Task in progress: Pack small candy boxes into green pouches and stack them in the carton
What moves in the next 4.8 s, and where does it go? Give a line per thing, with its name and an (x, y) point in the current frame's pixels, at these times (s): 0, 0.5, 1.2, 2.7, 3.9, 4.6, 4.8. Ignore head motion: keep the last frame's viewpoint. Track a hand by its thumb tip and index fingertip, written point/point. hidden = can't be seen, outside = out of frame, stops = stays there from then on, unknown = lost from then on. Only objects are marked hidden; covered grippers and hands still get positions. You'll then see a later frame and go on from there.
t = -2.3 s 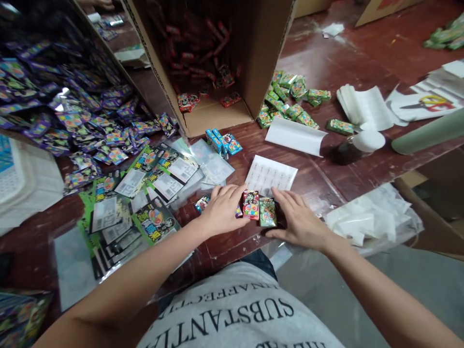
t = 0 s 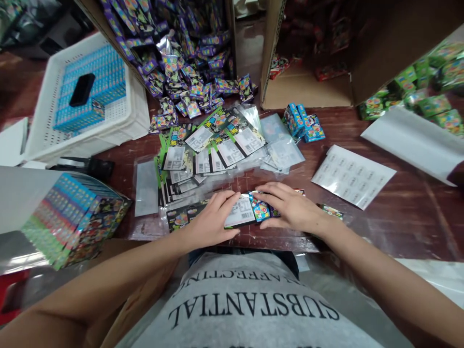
red candy box: hidden (295, 214) (299, 206) (284, 211) hidden hidden hidden
green candy box: (332, 213) (332, 213) (322, 218) (299, 213) (283, 166) hidden hidden
green pouch with barcode label: (210, 214) (219, 215) (230, 207) (254, 208) (268, 203) (260, 217) (260, 216)
left hand: (236, 228)/(243, 194) (246, 229)/(255, 201) (253, 223)/(262, 194) (264, 228)/(276, 194) (269, 189)/(261, 158) (253, 184)/(256, 182) (257, 180)/(256, 180)
right hand: (261, 229)/(251, 197) (284, 227)/(273, 189) (303, 237)/(304, 186) (303, 230)/(299, 196) (297, 188)/(299, 160) (284, 193)/(292, 183) (281, 191)/(278, 186)

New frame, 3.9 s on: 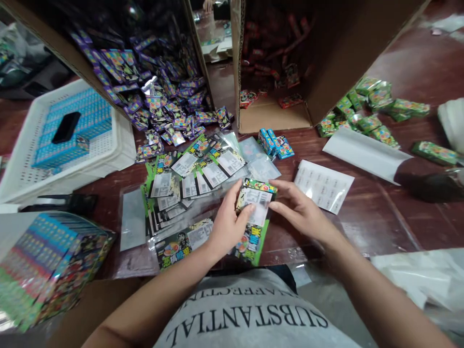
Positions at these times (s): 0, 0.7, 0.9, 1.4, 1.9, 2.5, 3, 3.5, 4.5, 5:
green pouch with barcode label: (251, 221) (248, 236) (247, 235) (250, 240) (252, 236) (255, 224) stops
white sticker sheet: (323, 186) (323, 186) (323, 186) (323, 186) (323, 186) (322, 194) (310, 195) (310, 194) (305, 193) (305, 190)
left hand: (251, 208)/(241, 180) (237, 204)/(240, 202) (240, 200)/(240, 199) (251, 204)/(250, 203) (251, 205)/(252, 206) (316, 182)/(319, 179) (309, 175)/(300, 178) (310, 176)/(301, 177) (303, 173)/(299, 175) (304, 171)/(298, 174)
right hand: (275, 204)/(272, 179) (265, 209)/(271, 199) (263, 208)/(260, 203) (265, 206)/(265, 206) (280, 213)/(276, 199) (341, 191)/(344, 187) (349, 187)/(338, 179) (344, 184)/(340, 194) (332, 191)/(326, 178) (341, 193)/(337, 166)

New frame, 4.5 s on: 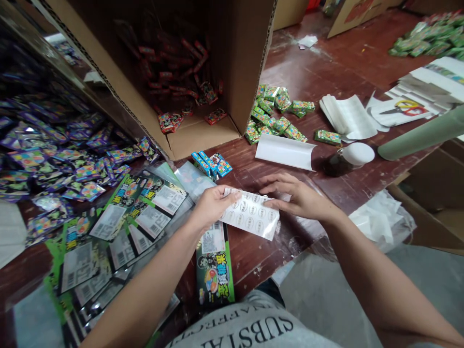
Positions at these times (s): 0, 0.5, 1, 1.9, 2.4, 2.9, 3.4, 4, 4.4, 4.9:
green pouch with barcode label: (215, 264) (215, 264) (215, 264) (212, 288) (206, 300) (210, 297) (201, 311) (181, 258) (202, 314) (203, 302)
white sticker sheet: (250, 214) (248, 213) (249, 210) (249, 187) stops
left hand: (242, 196)/(240, 196) (241, 194)/(239, 195) (243, 194)/(243, 196) (198, 252)/(202, 251) (186, 270)/(190, 265) (190, 277)/(198, 269) (190, 277)/(190, 276) (136, 304)/(120, 264) (176, 296)/(163, 263) (181, 288)/(173, 272)
right hand: (268, 207)/(261, 195) (274, 209)/(263, 185) (278, 205)/(269, 183) (213, 250)/(190, 195) (199, 260)/(177, 203) (198, 273)/(175, 209) (199, 281)/(149, 294) (234, 270)/(255, 224) (204, 286)/(220, 224) (210, 274)/(228, 225)

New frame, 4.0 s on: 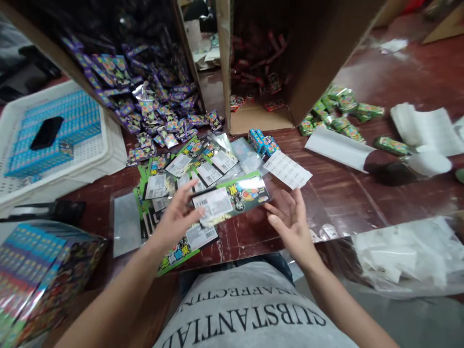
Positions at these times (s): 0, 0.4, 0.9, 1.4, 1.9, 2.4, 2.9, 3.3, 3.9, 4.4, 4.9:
green pouch with barcode label: (231, 198) (240, 238) (240, 232) (240, 237) (238, 238) (238, 238) (240, 240) (225, 249) (40, 321) (81, 301) (43, 326)
green pouch filled with candy boxes: (65, 282) (65, 282) (65, 282) (65, 282) (65, 282) (65, 282) (65, 282) (65, 282) (65, 282) (65, 282) (59, 295)
left hand: (204, 210)/(196, 182) (232, 214)/(225, 190) (232, 213)/(228, 202) (233, 215)/(233, 202) (230, 208)/(229, 196) (234, 206)/(235, 208) (238, 214)/(239, 211) (217, 220)/(221, 213) (78, 292)/(78, 266) (101, 298)/(101, 276) (70, 311)/(59, 294)
right hand: (275, 215)/(302, 186) (254, 213)/(279, 171) (257, 209)/(284, 175) (249, 210)/(268, 172) (254, 213)/(275, 180) (248, 204)/(259, 176) (249, 216)/(253, 216) (234, 218)/(232, 212) (108, 244)/(111, 233) (98, 259)/(107, 255) (67, 268)/(53, 271)

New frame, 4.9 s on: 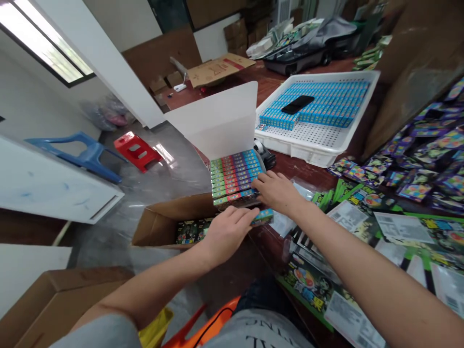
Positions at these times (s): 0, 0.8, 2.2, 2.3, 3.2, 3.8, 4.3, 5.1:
green pouch with barcode label: (246, 220) (243, 184) (247, 190) (243, 193) (232, 197) stops
green pouch filled with candy boxes: (239, 198) (310, 156) (345, 203) (344, 202) (304, 269) (414, 347) outside (400, 346)
left hand: (252, 226)/(259, 212) (250, 187)/(254, 174) (258, 190)/(267, 180) (256, 191)/(264, 181) (301, 225)/(302, 212) outside outside outside/(407, 345)
right hand: (258, 194)/(253, 188) (330, 186)/(344, 181) (373, 236)/(369, 219) (374, 236)/(373, 220) (380, 304)/(376, 263) outside outside outside

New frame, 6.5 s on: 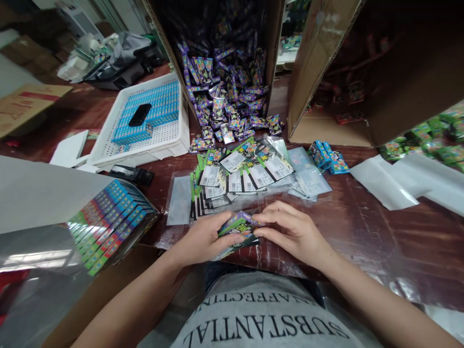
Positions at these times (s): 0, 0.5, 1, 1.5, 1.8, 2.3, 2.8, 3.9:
left hand: (244, 238)/(238, 233) (246, 250)/(234, 244) (243, 240)/(234, 235) (248, 244)/(236, 238) (249, 242)/(238, 238) (246, 235)/(247, 225) (244, 212)/(240, 209) (251, 238)/(245, 229)
right hand: (260, 234)/(253, 220) (268, 242)/(267, 244) (272, 227)/(268, 228) (267, 227)/(267, 230) (273, 227)/(274, 233) (266, 228)/(257, 218) (276, 198)/(276, 200) (271, 223)/(257, 218)

